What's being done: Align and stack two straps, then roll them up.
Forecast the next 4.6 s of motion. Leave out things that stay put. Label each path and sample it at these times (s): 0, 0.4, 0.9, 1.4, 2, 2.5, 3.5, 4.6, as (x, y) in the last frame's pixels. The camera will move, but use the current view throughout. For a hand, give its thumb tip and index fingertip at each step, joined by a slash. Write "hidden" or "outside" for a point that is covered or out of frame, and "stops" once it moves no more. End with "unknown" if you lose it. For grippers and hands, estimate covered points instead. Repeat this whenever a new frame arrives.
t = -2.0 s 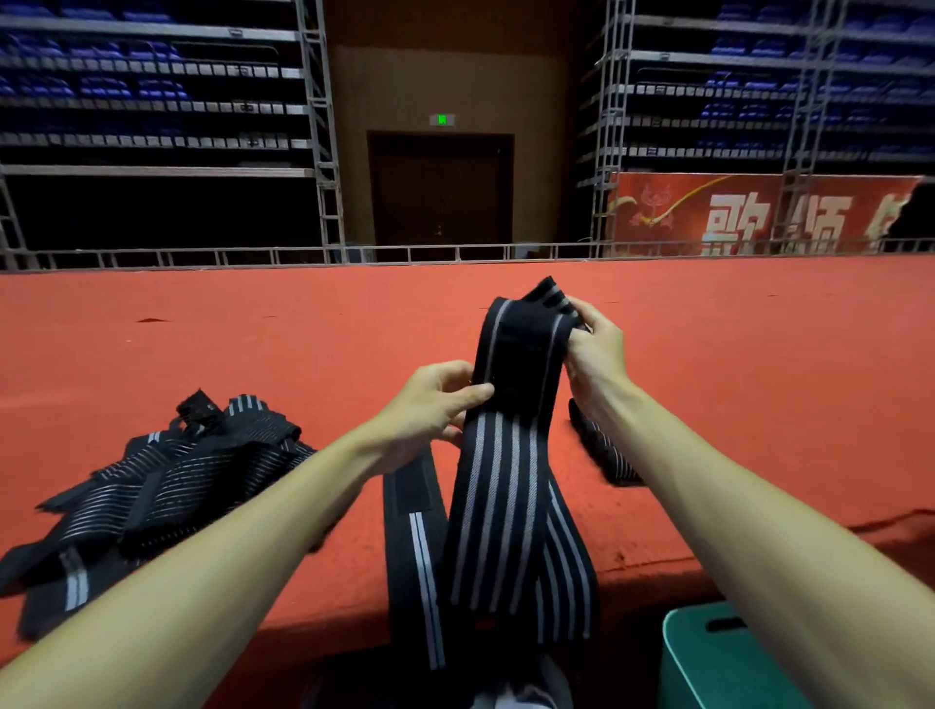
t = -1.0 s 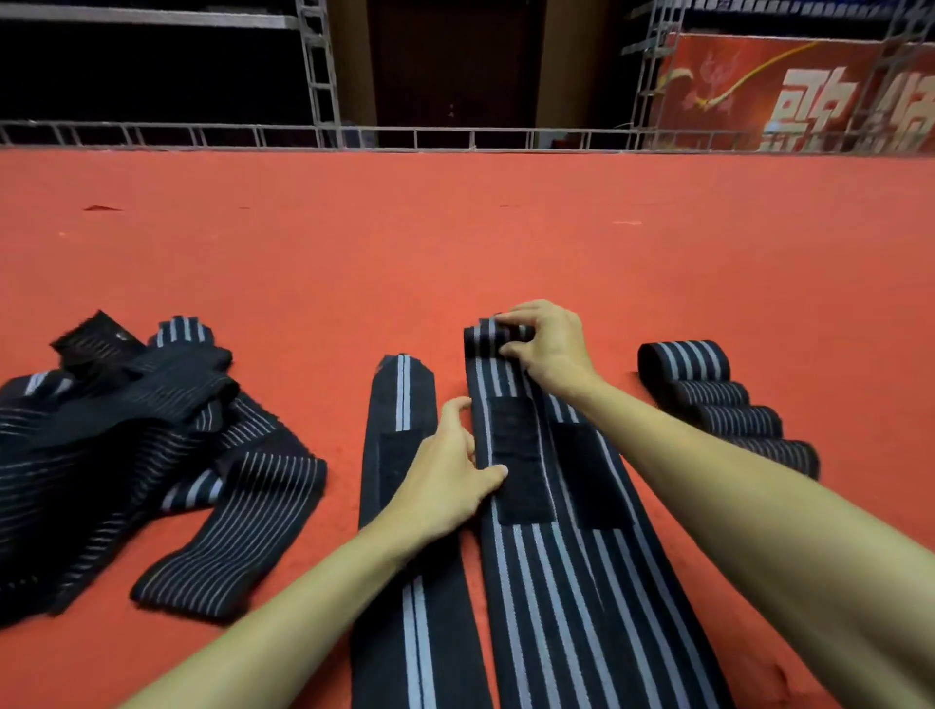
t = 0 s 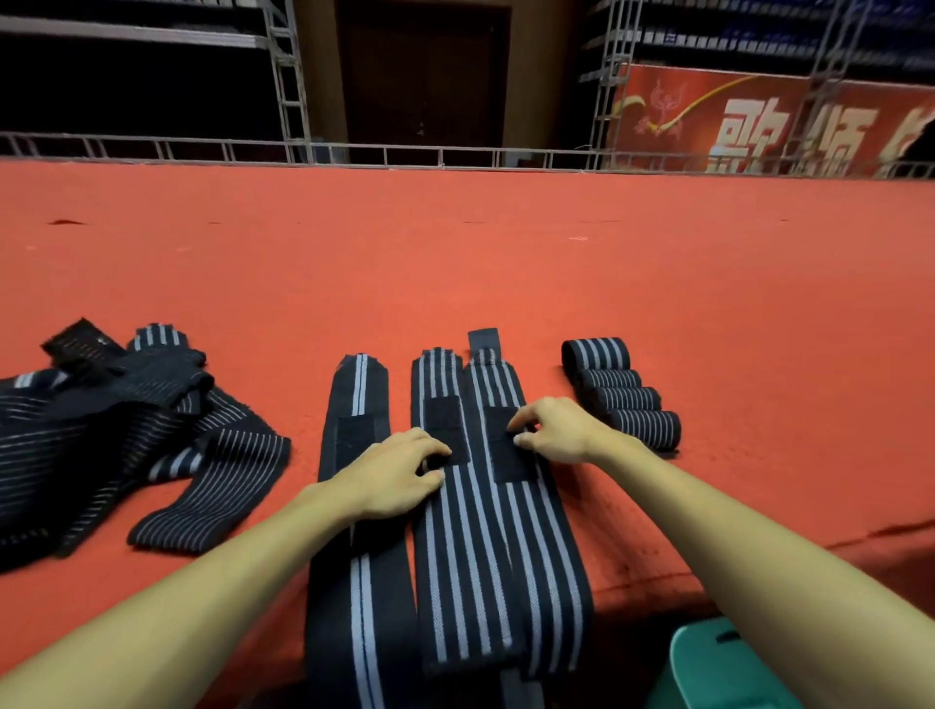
black wrap with wide grey stripes: (459, 515) (459, 515) (450, 500) (452, 503) (460, 495) (456, 477) (491, 494) (500, 419)
black wrap with wide grey stripes: (529, 512) (529, 512) (529, 512) (529, 512) (529, 512) (529, 512) (556, 527) (541, 484)
left hand: (443, 467)/(452, 447) (427, 379)/(437, 382) (431, 348)/(425, 347) (423, 354)/(430, 345) (428, 359)/(435, 339) (436, 319)/(438, 322) (471, 362)/(470, 359) (461, 236)/(481, 245)
right hand: (516, 436)/(510, 429) (503, 373)/(499, 373) (461, 349)/(459, 352) (453, 354)/(454, 353) (473, 330)/(472, 327) (460, 311)/(461, 314) (501, 351)/(496, 348) (490, 229)/(493, 224)

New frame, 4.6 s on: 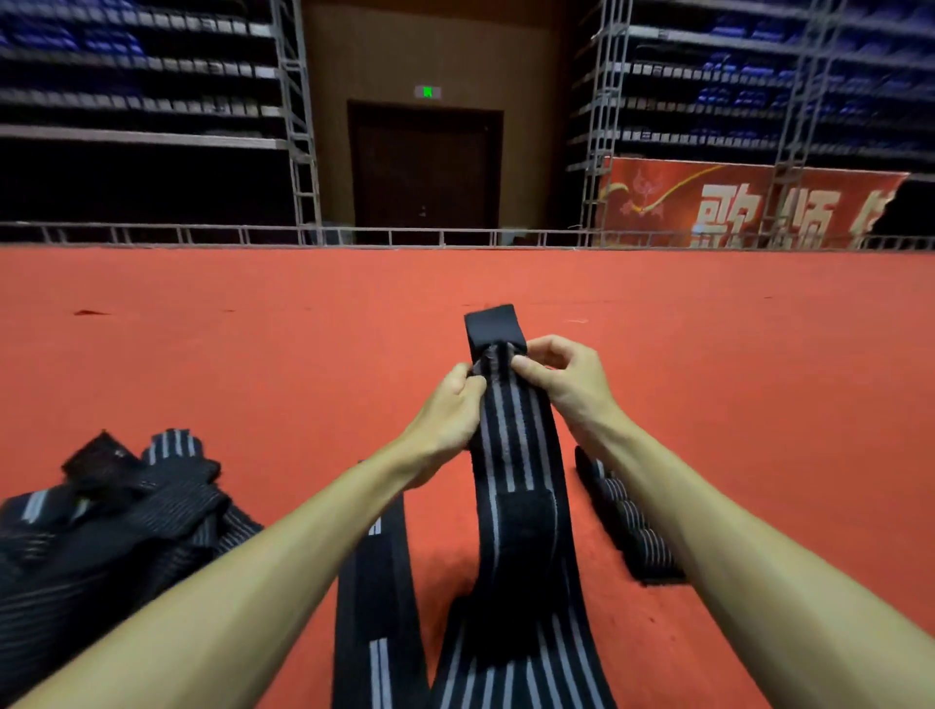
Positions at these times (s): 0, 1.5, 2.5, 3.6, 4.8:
black wrap with wide grey stripes: (522, 541) (475, 605) (473, 597) (476, 598) (480, 592)
black wrap with wide grey stripes: (565, 607) (481, 608) (476, 599) stops
left hand: (483, 372)/(503, 381) (450, 486)/(460, 465) (448, 489)/(441, 453) (445, 500)/(448, 476) (454, 519)/(458, 491)
right hand: (510, 362)/(513, 359) (476, 487)/(470, 474) (465, 485)/(474, 453) (459, 479)/(461, 477) (469, 470)/(466, 497)

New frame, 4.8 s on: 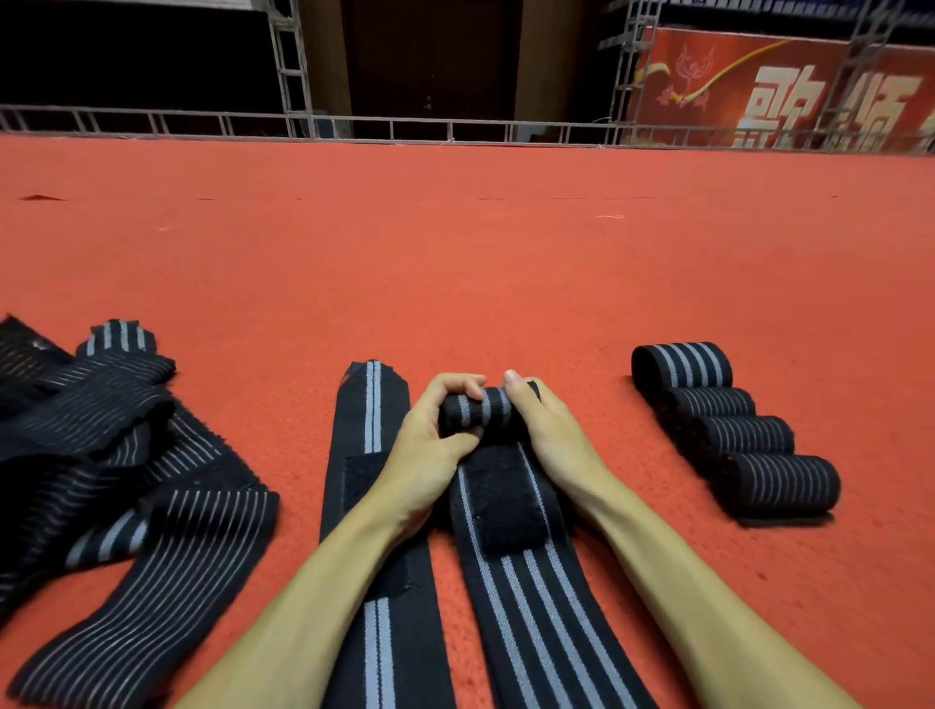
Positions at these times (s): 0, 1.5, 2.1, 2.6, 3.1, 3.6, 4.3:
black wrap with wide grey stripes: (519, 534) (511, 501) (507, 479) (506, 465) (500, 454) (495, 421) (480, 408)
black wrap with wide grey stripes: (523, 539) (511, 505) (507, 485) (506, 470) (500, 460) (499, 427) (483, 413)
left hand: (482, 437)/(489, 400) (500, 412)/(471, 368) (492, 421)/(470, 366) (502, 419)/(473, 363) (490, 412)/(483, 390) (501, 441)/(480, 366) (512, 441)/(479, 374)
right hand: (503, 372)/(497, 408) (505, 389)/(500, 371) (515, 369)/(499, 355) (498, 388)/(492, 377) (513, 385)/(496, 360) (515, 366)/(505, 378) (506, 381)/(499, 367)

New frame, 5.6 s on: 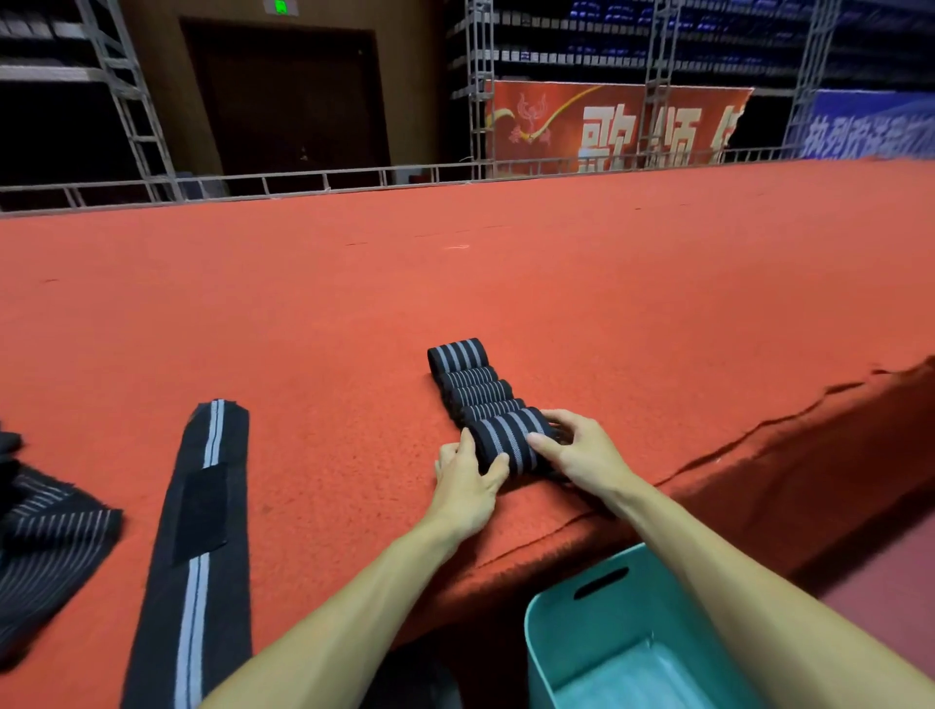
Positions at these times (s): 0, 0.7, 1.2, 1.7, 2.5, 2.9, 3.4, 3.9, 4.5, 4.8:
black pinstriped elastic strap: (58, 548) (58, 548) (58, 548) (70, 570) (292, 528) (282, 549) (292, 527) (267, 453) (392, 523) (398, 517)
left hand: (504, 456)/(489, 435) (109, 537)/(133, 502) outside outside (152, 520)/(161, 509) (167, 529)/(165, 524) (179, 538)/(202, 511) (247, 460)/(268, 413) (364, 478)/(377, 465) (365, 477)/(347, 451)
right hand: (527, 440)/(528, 415) (269, 476)/(255, 453) (51, 535)/(71, 494) (104, 509)/(71, 520) (276, 488)/(313, 494) (184, 488)/(203, 519) (259, 446)/(263, 452) (205, 271)/(195, 265) (357, 351)/(353, 341) (360, 372)/(363, 366)

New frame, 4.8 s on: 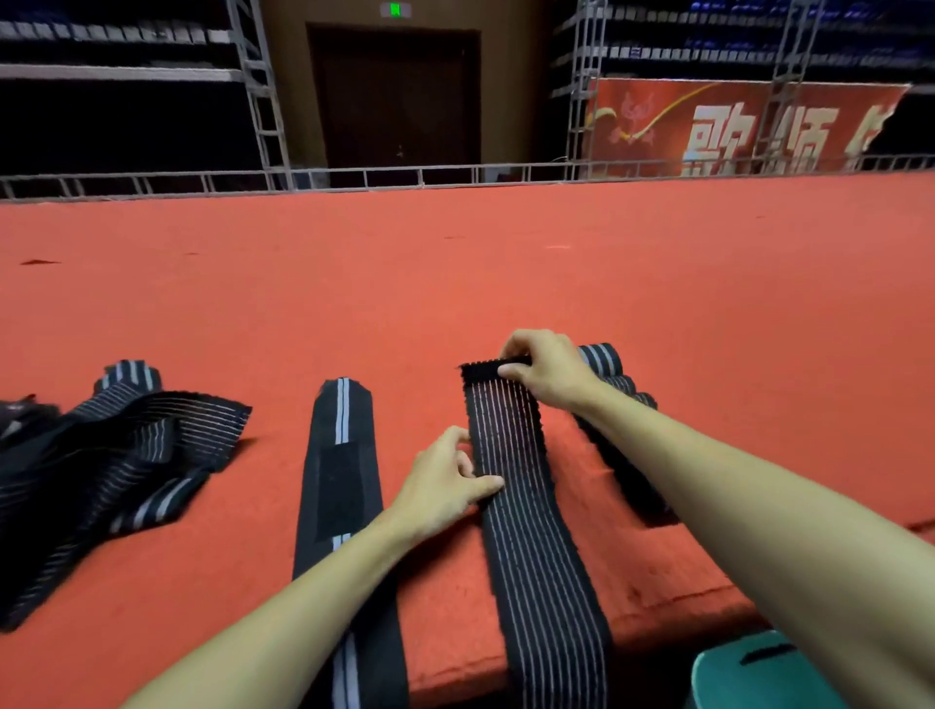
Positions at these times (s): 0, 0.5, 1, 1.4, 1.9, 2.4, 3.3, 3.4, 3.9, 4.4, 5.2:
black pinstriped elastic strap: (529, 526) (539, 558) (531, 515) (531, 515) (531, 515) (531, 515) (531, 515) (531, 515) (531, 515) (531, 515) (534, 536)
black pinstriped elastic strap: (183, 421) (183, 421) (183, 421) (183, 421) (196, 416) (210, 456) (399, 448) (419, 453) (489, 518) (466, 560) (460, 577)
left hand: (501, 479)/(482, 448) (475, 465)/(481, 456) (272, 519)/(306, 503) (113, 557)/(132, 538) (130, 547)/(146, 543) (180, 534)/(213, 530) (285, 522)/(294, 526) (326, 494)/(335, 504) (459, 621)/(468, 640) (384, 499)/(397, 509) (452, 469)/(464, 463)
right hand: (499, 367)/(501, 361) (493, 407)/(492, 393) (371, 471)/(359, 461) (222, 466)/(227, 452) (236, 421)/(231, 426) (358, 360)/(350, 355) (549, 329)/(548, 317) (545, 316)/(538, 307) (486, 287)/(467, 277) (409, 393)/(413, 381) (493, 410)/(487, 409)

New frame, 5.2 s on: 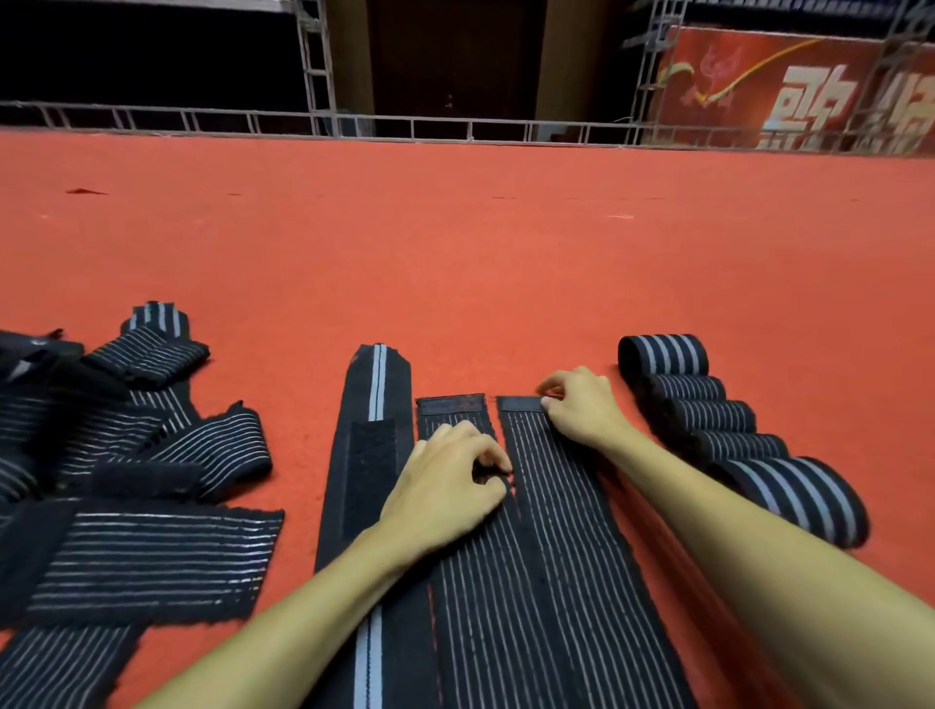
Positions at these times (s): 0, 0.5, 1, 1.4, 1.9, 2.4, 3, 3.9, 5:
black pinstriped elastic strap: (587, 556) (614, 555) outside (506, 669) (489, 536) (486, 537) outside (429, 558) (429, 529)
black pinstriped elastic strap: (494, 585) (489, 612) (489, 612) (489, 612) (492, 550) (488, 550) (495, 559) (449, 556) (450, 547)
left hand: (499, 470)/(514, 464) (570, 467)/(547, 429) (578, 511)/(586, 467) (448, 461)/(426, 427) (422, 392)/(428, 395) (426, 396)/(431, 396) (447, 350)/(464, 362) (414, 382)/(424, 365) (411, 400)/(421, 388)
right hand: (545, 399)/(537, 396) (581, 339)/(583, 336) (551, 327)/(550, 325) (505, 429)/(501, 427) (466, 398)/(469, 397) (468, 400)/(467, 396) (504, 346)/(506, 342) (445, 358)/(442, 392) (443, 377)/(434, 400)

